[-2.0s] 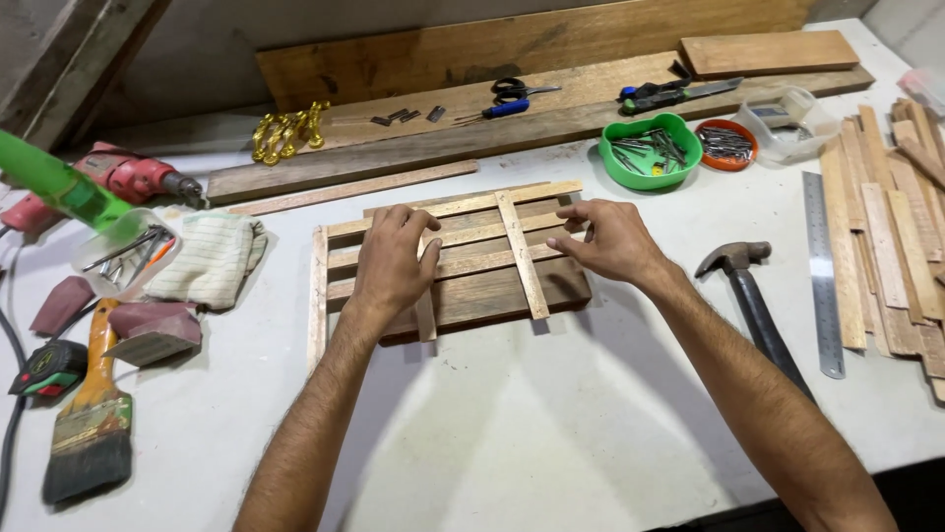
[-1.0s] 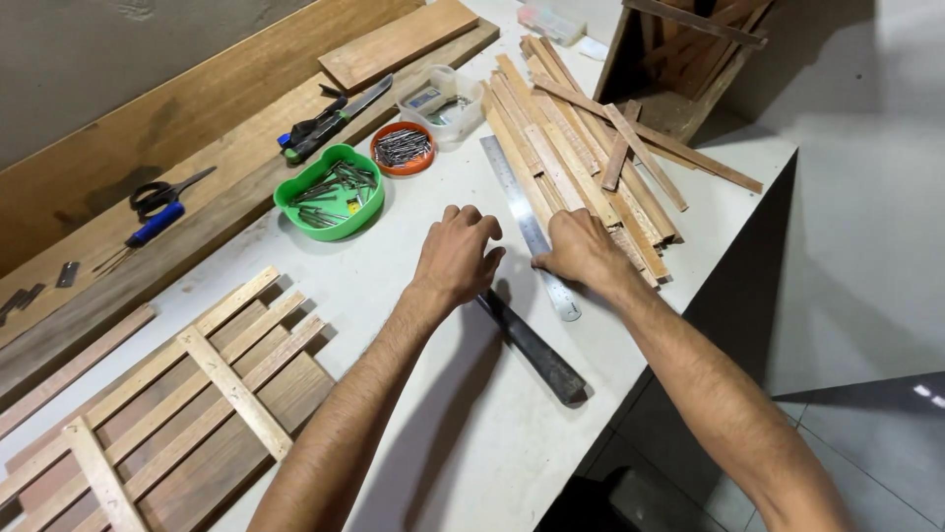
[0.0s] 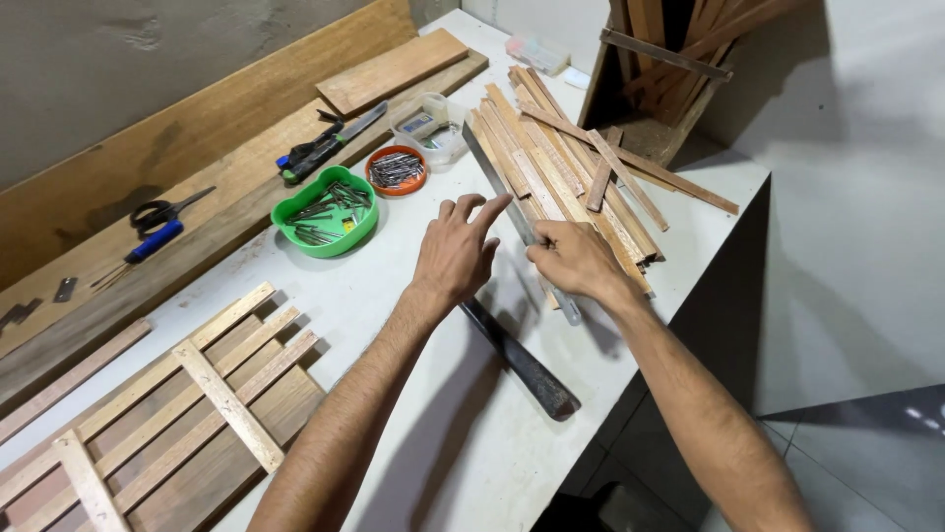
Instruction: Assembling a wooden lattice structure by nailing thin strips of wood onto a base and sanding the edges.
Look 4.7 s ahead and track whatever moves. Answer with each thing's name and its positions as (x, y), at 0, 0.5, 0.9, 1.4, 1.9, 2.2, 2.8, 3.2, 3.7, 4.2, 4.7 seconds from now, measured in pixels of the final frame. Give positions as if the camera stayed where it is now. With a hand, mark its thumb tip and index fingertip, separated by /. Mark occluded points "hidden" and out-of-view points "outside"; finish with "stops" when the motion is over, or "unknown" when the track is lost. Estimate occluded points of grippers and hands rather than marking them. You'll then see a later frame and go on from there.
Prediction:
steel ruler: (520, 219) (355, 257) (72, 367) (71, 467) (153, 411) (160, 410) (153, 421) (157, 426) (213, 358) (440, 286) (495, 249)
left hand: (493, 246)/(505, 196) (294, 246)/(311, 203) (34, 385)/(23, 347) (31, 525)/outside (97, 496)/(67, 471) (105, 491)/(78, 475) (105, 492)/(76, 478) (106, 493)/(80, 481) (138, 427)/(96, 405) (331, 325)/(311, 296) (430, 252)/(425, 211)
right hand: (536, 252)/(548, 261) (401, 292)/(428, 301) (222, 344)/(257, 337) (160, 414)/(156, 386) (246, 341)/(245, 323) (251, 341)/(251, 322) (237, 362)/(245, 345) (241, 369)/(246, 348) (307, 313)/(312, 292) (439, 303)/(433, 269) (490, 266)/(497, 247)

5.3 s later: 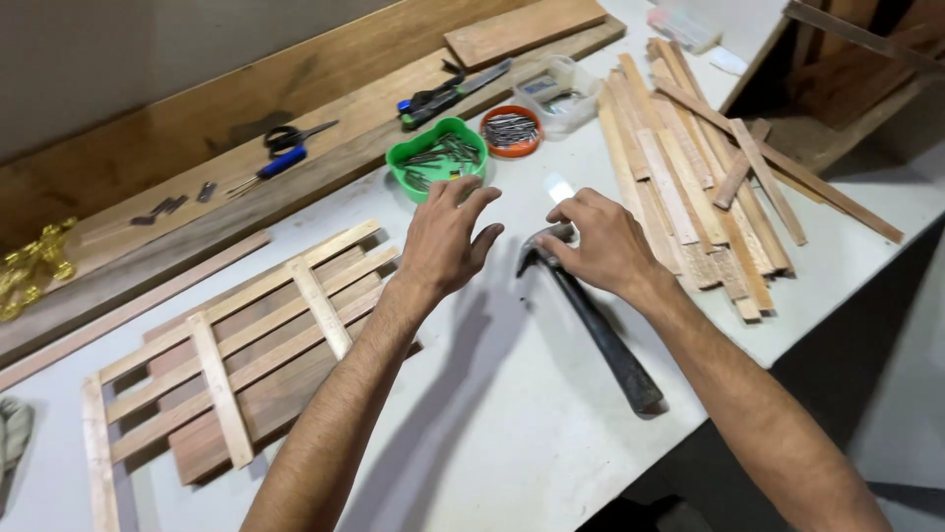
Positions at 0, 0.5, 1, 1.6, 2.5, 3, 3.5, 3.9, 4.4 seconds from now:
steel ruler: (565, 199) (613, 273) stops
wooden lattice frame: (244, 328) (244, 328) (256, 342) (226, 360) (216, 366) (199, 364) stops
left hand: (498, 230)/(495, 194) (252, 318)/(227, 293) (203, 436)/(176, 421) (126, 476)/(115, 457) (66, 515)/(66, 474) (222, 357)/(197, 333) (506, 244)/(501, 210) (620, 214)/(621, 182) (625, 228)/(644, 203)
right hand: (540, 243)/(555, 223) (353, 309)/(364, 288) (316, 364)/(319, 317) (256, 395)/(265, 351) (225, 419)/(235, 374) (314, 341)/(316, 294) (579, 246)/(591, 206) (707, 221)/(717, 195) (659, 241)/(675, 223)

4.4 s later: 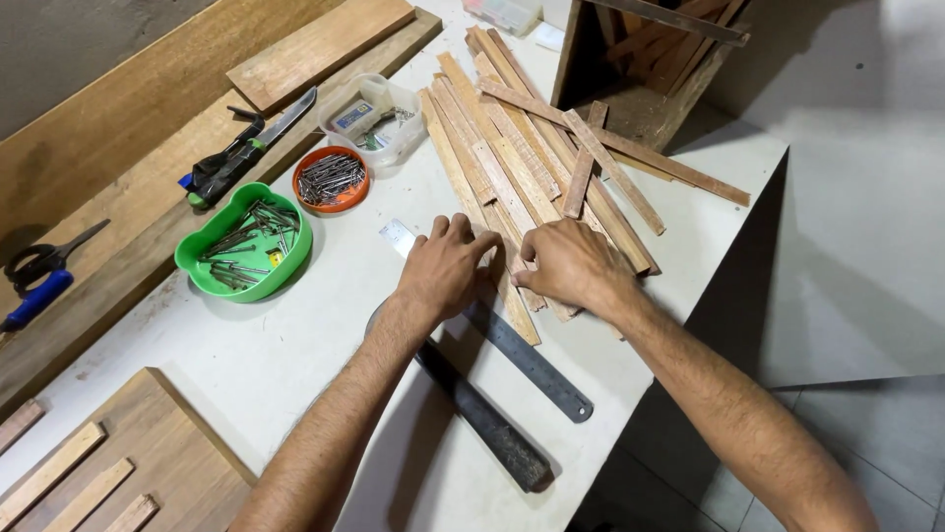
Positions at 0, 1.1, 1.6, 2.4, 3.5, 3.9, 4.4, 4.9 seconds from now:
short thin wooden strip: (511, 236) (508, 256) (218, 352) (181, 483) (191, 477) (189, 474) (190, 482) (194, 482)
left hand: (483, 276)/(496, 242) (454, 282)/(449, 231) (144, 402)/(99, 377) outside outside outside/(73, 498) outside/(73, 503) outside/(82, 498)
right hand: (520, 283)/(532, 255) (510, 300)/(521, 299) (217, 430)/(219, 416) outside/(147, 510) (137, 530)/(144, 489) (105, 526)/(110, 470) (105, 524)/(113, 469) (110, 524)/(121, 471)

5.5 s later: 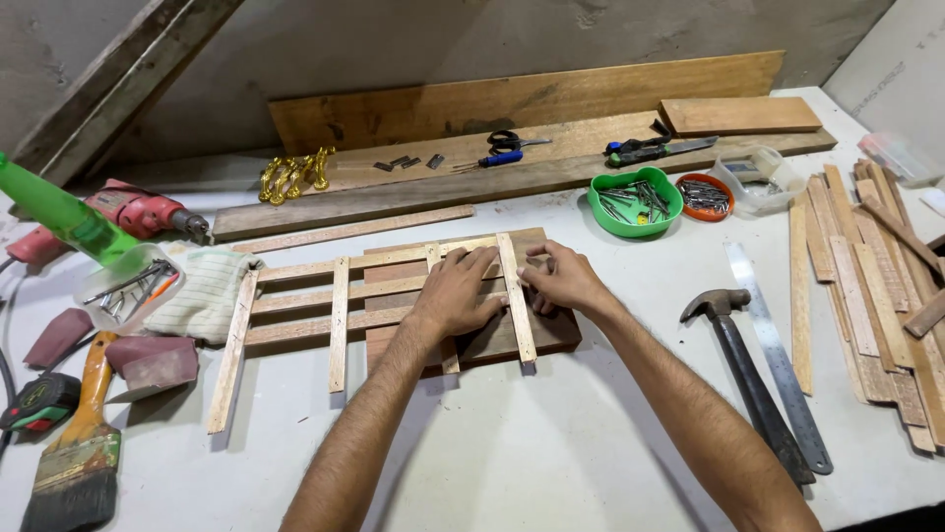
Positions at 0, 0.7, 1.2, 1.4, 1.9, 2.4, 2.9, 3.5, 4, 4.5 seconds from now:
short thin wooden strip: (515, 297) (477, 283) stops
claw hammer with black handle: (746, 377) (746, 377) (746, 377) (746, 377) (746, 377) (746, 377) (746, 377) (746, 377) (729, 394) (711, 331)
small metal nail: hidden hidden hidden hidden hidden hidden (725, 181) (738, 211) (688, 254) (581, 220)
left hand: (504, 303)/(495, 248) (642, 245)/(647, 207) (695, 199)/(707, 169) (687, 189)/(695, 164) (686, 181)/(695, 159) (683, 185)/(692, 164) (700, 184)/(712, 163) (738, 217)/(726, 212) (688, 258)/(679, 258) (581, 225)/(580, 218)
right hand: (522, 273)/(532, 255) (726, 266)/(730, 247) (742, 208)/(748, 213) (721, 201)/(721, 198) (695, 198)/(698, 194) (702, 203)/(708, 198) (732, 182)/(729, 194) (740, 205)/(737, 220) (701, 358)/(744, 356) (682, 270)/(681, 280)

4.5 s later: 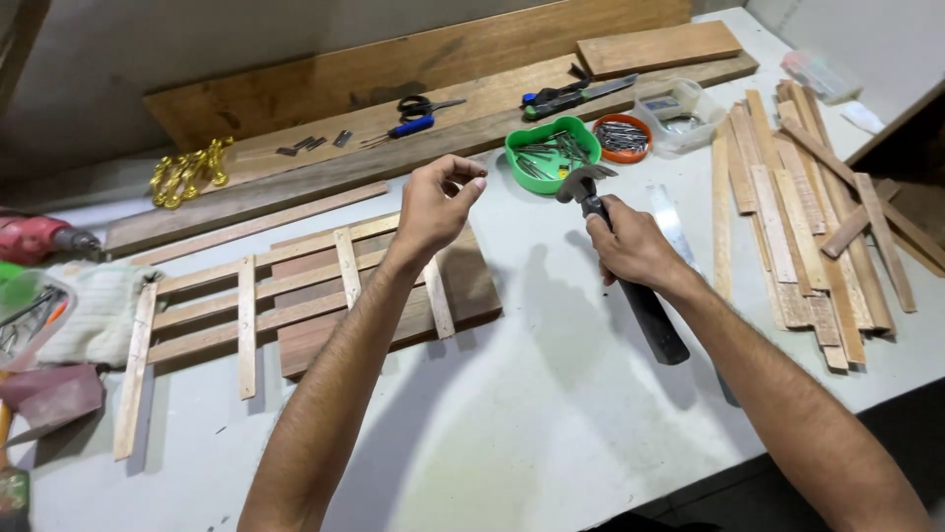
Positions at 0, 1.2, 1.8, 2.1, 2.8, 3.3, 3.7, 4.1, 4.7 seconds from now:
claw hammer with black handle: (628, 273) (486, 247) (485, 248) (486, 245) (487, 237) (492, 247) (489, 239) (484, 250) (481, 237)
small metal nail: (484, 177) (409, 213) (411, 213) (412, 212) (412, 214) stops
left hand: (484, 182)/(483, 175) (403, 212)/(401, 211) (406, 211)/(402, 211) (407, 213)/(403, 213) (406, 214)/(404, 213) (407, 217)/(402, 216) (420, 235)/(398, 208) stops
right hand: (588, 217)/(592, 226) (415, 243)/(444, 200) (417, 246)/(445, 207) (414, 242)/(445, 202) (424, 200)/(432, 197) (430, 213)/(443, 219) (427, 201)/(441, 212) (425, 213)/(433, 221) (424, 195)/(438, 209)

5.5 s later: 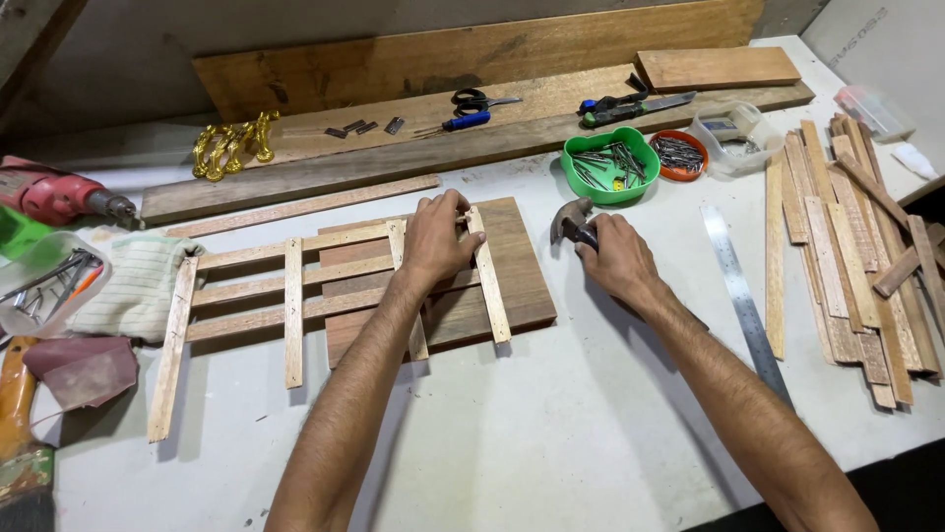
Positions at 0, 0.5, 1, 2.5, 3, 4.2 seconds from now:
steel ruler: (750, 318) (750, 318) (750, 318) (750, 318) (750, 318) (761, 266)
claw hammer with black handle: (620, 266) (638, 283) stops
left hand: (482, 237)/(464, 212) (466, 293)/(455, 277) (469, 292)/(459, 278) (475, 293)/(466, 277) (480, 292)/(476, 258) (765, 250)/(778, 242)
right hand: (583, 249)/(598, 234) (498, 280)/(505, 265) (494, 281)/(505, 279) (498, 279)/(505, 278) (545, 253)/(547, 248) (812, 274)/(828, 282)

